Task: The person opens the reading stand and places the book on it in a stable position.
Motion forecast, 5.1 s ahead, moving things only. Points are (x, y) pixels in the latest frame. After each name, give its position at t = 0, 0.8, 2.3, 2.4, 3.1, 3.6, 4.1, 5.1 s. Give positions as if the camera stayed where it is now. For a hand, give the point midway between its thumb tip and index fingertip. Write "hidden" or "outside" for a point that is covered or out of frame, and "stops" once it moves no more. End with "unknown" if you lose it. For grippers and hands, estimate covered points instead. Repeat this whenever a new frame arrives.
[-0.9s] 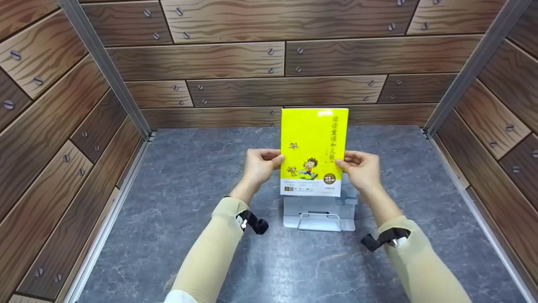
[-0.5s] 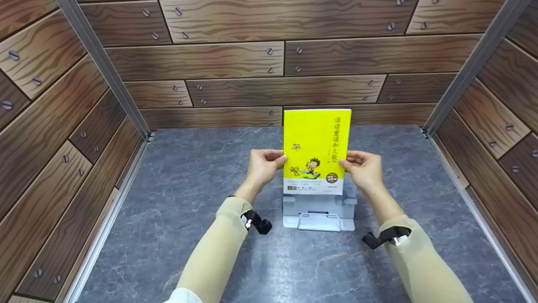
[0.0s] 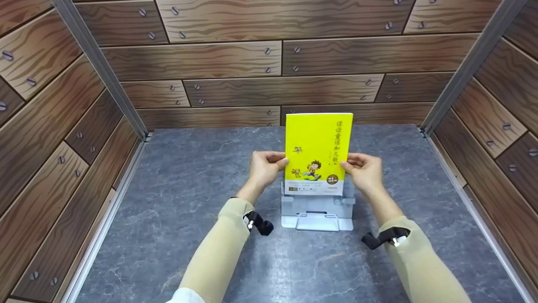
yellow children's book: (317, 155) (319, 161) (319, 173) (320, 174) (319, 177) (319, 179) stops
left hand: (295, 161) (297, 167) (298, 176) (298, 177) (298, 181) stops
right hand: (348, 163) (351, 169) (352, 179) (352, 179) (352, 183) stops

